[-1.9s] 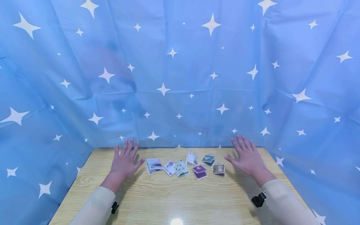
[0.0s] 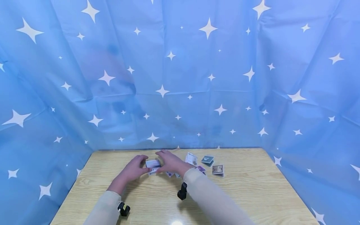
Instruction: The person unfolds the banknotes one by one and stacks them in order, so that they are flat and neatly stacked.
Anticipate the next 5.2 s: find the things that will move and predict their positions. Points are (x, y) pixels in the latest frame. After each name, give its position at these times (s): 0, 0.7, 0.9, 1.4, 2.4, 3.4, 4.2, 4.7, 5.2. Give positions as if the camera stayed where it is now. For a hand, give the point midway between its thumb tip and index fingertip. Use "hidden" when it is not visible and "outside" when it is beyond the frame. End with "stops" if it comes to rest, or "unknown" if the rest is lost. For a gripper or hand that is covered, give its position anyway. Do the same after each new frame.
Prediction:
blue 10 banknote: (153, 165) (152, 166) (152, 166) (152, 166) (161, 166) (184, 175) (187, 179) stops
left hand: (153, 164) (156, 168) (156, 167) (154, 167) (164, 159) (186, 170) (188, 171) stops
right hand: (160, 163) (159, 166) (159, 168) (159, 169) (166, 164) (190, 176) (196, 173) stops

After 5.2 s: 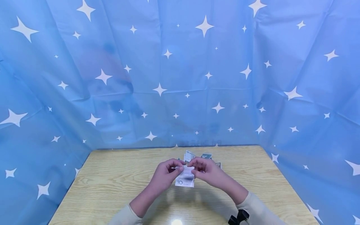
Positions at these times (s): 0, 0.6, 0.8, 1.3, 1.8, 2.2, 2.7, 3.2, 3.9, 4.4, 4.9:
blue 10 banknote: (185, 177) (184, 175) (184, 175) (189, 176) (188, 174) (190, 175) (188, 175) (189, 182) (189, 197) (188, 202) (188, 204)
left hand: (188, 169) (187, 167) (187, 167) (186, 167) (183, 166) (182, 168) (181, 170) (183, 178) (182, 194) (182, 200) (182, 201)
right hand: (194, 170) (196, 171) (196, 170) (198, 170) (200, 167) (200, 166) (200, 167) (201, 174) (201, 191) (199, 196) (198, 199)

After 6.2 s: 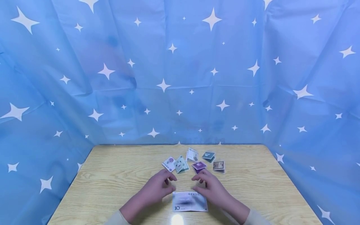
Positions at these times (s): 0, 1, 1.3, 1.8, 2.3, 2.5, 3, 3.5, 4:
purple 5 banknote: (169, 164) (169, 164) (169, 164) (168, 164) (169, 163) (169, 163) (171, 162) (171, 156) (172, 154)
left hand: (181, 185) (170, 160) (170, 158) (173, 165) (174, 165) (174, 164) (174, 159) (174, 153) (175, 151)
right hand: (196, 185) (174, 158) (173, 158) (173, 162) (174, 163) (174, 162) (176, 157) (176, 151) (178, 149)

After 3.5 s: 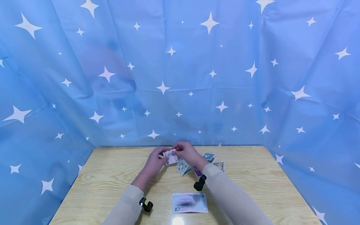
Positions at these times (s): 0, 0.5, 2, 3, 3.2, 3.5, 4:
purple 5 banknote: (171, 157) (172, 155) (183, 172) (184, 173) stops
left hand: (174, 154) (174, 152) (186, 165) (188, 168) stops
right hand: (176, 152) (178, 150) (189, 165) (193, 168) stops

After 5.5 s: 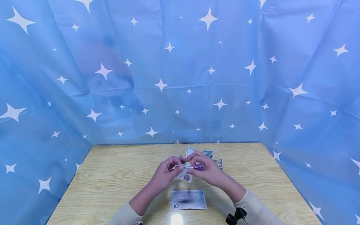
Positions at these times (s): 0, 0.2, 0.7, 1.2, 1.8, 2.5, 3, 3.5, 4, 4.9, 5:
purple 5 banknote: (184, 174) (185, 174) (187, 174) (188, 174) (188, 182) (189, 197) stops
left hand: (187, 168) (187, 168) (185, 168) (184, 167) (181, 177) (184, 193) stops
right hand: (194, 171) (194, 170) (195, 169) (196, 168) (198, 176) (199, 191) stops

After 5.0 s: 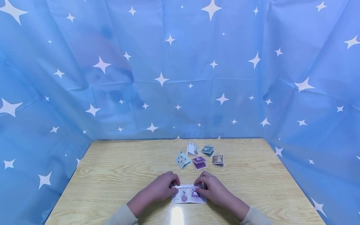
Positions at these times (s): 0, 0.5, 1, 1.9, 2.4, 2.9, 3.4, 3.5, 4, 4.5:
left hand: (182, 190) (182, 176) (183, 162) (186, 161) (186, 163) (186, 160) (186, 157) (185, 156) (185, 160) (186, 159)
right hand: (198, 188) (199, 176) (192, 158) (186, 155) (187, 155) (190, 154) (192, 154) (193, 154) (196, 156) (197, 159)

